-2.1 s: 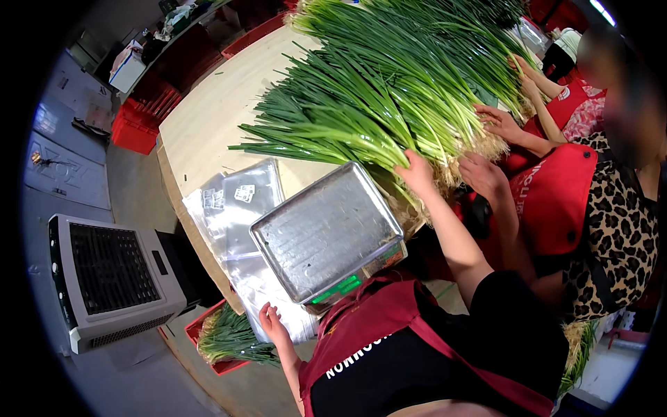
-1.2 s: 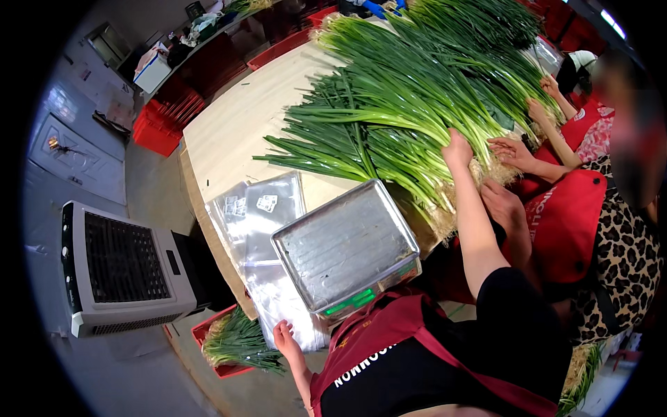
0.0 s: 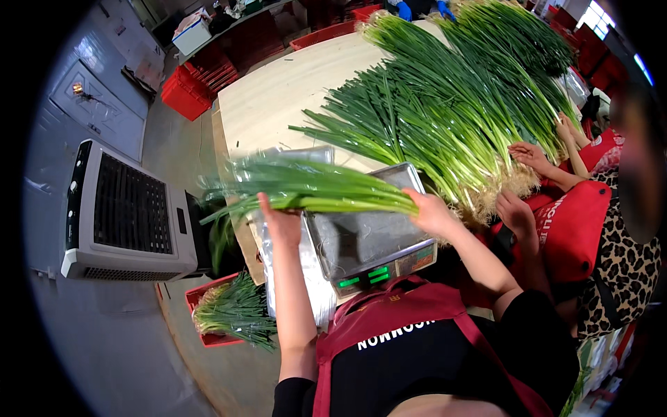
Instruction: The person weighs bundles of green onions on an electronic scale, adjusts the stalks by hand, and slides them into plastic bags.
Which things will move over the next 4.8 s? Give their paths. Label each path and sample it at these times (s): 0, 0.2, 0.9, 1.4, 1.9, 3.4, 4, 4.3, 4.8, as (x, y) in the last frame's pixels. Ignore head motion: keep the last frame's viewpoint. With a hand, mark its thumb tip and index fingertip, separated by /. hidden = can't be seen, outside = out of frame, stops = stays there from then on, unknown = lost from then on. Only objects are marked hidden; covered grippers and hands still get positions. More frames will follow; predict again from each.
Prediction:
bundle of green onions: (328, 191) (328, 219) (325, 226) (324, 229) (328, 227) (335, 228) stops
left hand: (265, 198)/(274, 186) (250, 238)/(245, 238) (247, 269)/(236, 265) (249, 279)/(246, 275) (262, 277)/(260, 274) (277, 289)/(277, 287) (279, 282)/(278, 280) (276, 287)/(275, 284) (276, 290)/(276, 287)
right hand: (412, 214)/(405, 191) (416, 228)/(406, 212) (406, 237)/(407, 195) (417, 218)/(418, 200) (423, 213)/(423, 203) (443, 209)/(450, 200) (428, 197)/(444, 178) (451, 186)/(467, 165) (456, 175)/(463, 171)

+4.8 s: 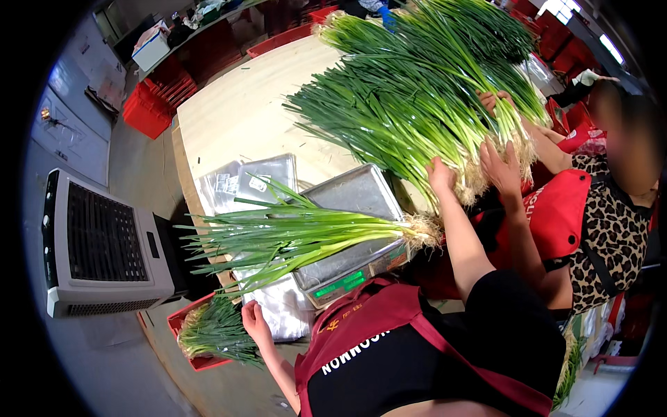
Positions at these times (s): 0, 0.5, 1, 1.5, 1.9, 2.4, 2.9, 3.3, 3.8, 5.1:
bundle of green onions: (310, 235) (310, 235) (310, 235) (310, 235) (310, 235) (310, 235) (310, 235) (296, 237) (291, 238) (290, 246)
single green onion: hidden (394, 157) (350, 151) (327, 201) (307, 212) (312, 227) hidden hidden hidden hidden
left hand: (256, 306)/(255, 303) (260, 298)/(258, 294) (332, 245)/(341, 228) (330, 207)/(336, 201) (304, 225)/(292, 216) (334, 240)/(325, 208) (264, 243)/(251, 229) (245, 274)/(238, 267) (267, 277)/(263, 273) (325, 245)/(316, 230)
right hand: (428, 169)/(435, 164) (418, 164)/(424, 159) (394, 184)/(396, 178) (408, 213)/(415, 200) (419, 209)/(431, 200) (423, 189)/(419, 173) (373, 207)/(368, 196) (360, 214)/(355, 202) (384, 223)/(386, 212) (397, 210)/(394, 214)

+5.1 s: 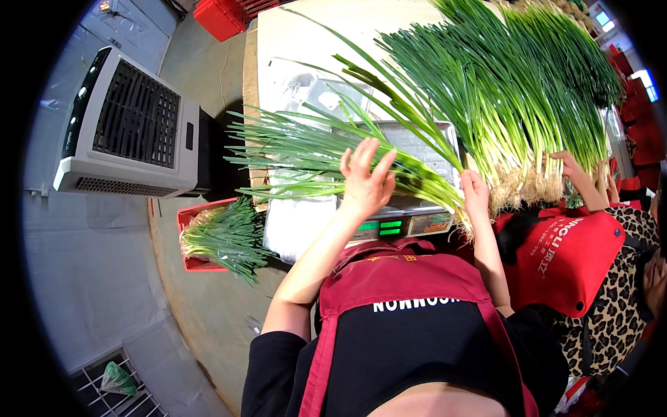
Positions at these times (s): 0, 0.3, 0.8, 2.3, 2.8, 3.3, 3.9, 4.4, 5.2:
bundle of green onions: (356, 162) (358, 162) (377, 170) (388, 162) (388, 162) (376, 166) (377, 166) (367, 161) (382, 162)
single green onion: (406, 113) (409, 113) (513, 89) hidden hidden hidden hidden hidden hidden
a few green onion stalks: hidden hidden hidden (432, 118) (413, 121) hidden hidden hidden hidden
single green onion: hidden hidden hidden hidden hidden hidden (481, 139) (401, 153) (512, 188)
left hand: (390, 175)/(394, 153) (426, 203)/(437, 182) (425, 187)/(428, 181) (448, 144)/(452, 140) (443, 143)/(435, 139) (415, 180)/(416, 167) (366, 173)/(361, 145) (400, 220)/(398, 210) (404, 193)/(422, 159)
right hand: (464, 173)/(458, 176) (463, 174)/(457, 177) (529, 141)/(526, 142) (491, 155)/(488, 161) (488, 131)/(486, 142) (512, 157)/(513, 161) (496, 186)/(498, 190) (442, 207)/(450, 203) (476, 206)/(477, 193)

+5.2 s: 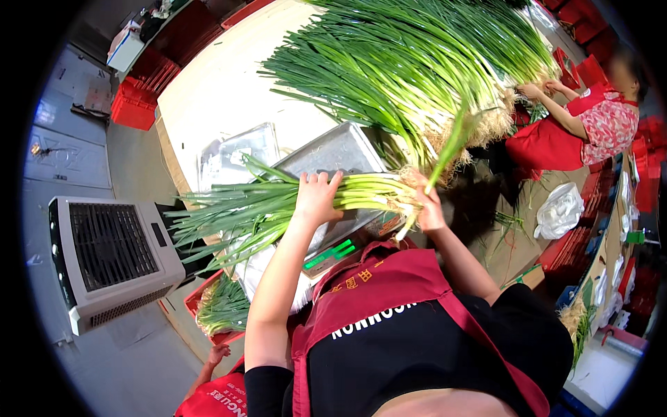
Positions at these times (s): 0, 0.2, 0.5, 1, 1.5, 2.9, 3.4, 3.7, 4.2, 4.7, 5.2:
bundle of green onions: (300, 200) (295, 197) (297, 195) (301, 179) (379, 136) (559, 310) (549, 297) (515, 280) (466, 265) (439, 231) (411, 242)
single green onion: (448, 151) (403, 141) (418, 140) (488, 162) (496, 347) hidden hidden hidden hidden hidden hidden
clear plastic bag: (261, 208) (261, 208) (261, 208) (261, 208) (261, 208) (261, 208) (253, 241) (250, 225) (242, 168) (309, 193) (319, 190)
left hand: (339, 214)/(339, 174) (334, 210)/(332, 175) (334, 208)/(329, 173) (317, 188)/(323, 166) (365, 183)/(375, 136) (543, 312)/(573, 293) (306, 280)/(282, 274) (276, 255)/(264, 256) (213, 220)/(230, 219) (293, 239)/(285, 218) (276, 223)/(277, 217)
right hand: (417, 190)/(414, 175) (416, 186)/(414, 167) (408, 180)/(404, 171) (468, 213)/(466, 205) (485, 338)/(483, 338) (568, 290)/(570, 278) (553, 269)/(558, 256) (515, 264)/(510, 246) (458, 257)/(459, 242) (433, 228)/(422, 216) (402, 245)/(411, 219)

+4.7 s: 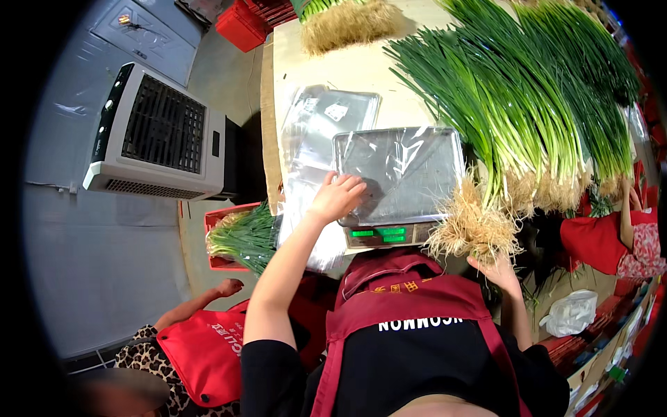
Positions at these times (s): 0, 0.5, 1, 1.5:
bundle of green onions: (490, 255) (474, 255) (426, 258) (407, 266)
clear plastic bag: (386, 172) (369, 157) (389, 169) (401, 177)
left hand: (356, 201)/(360, 179) (353, 178)/(356, 174) (344, 206)/(353, 193) (351, 197)/(354, 180)
right hand: (483, 253)/(477, 239) (452, 254)/(469, 236) (399, 265)/(416, 251) (385, 267)/(398, 243)

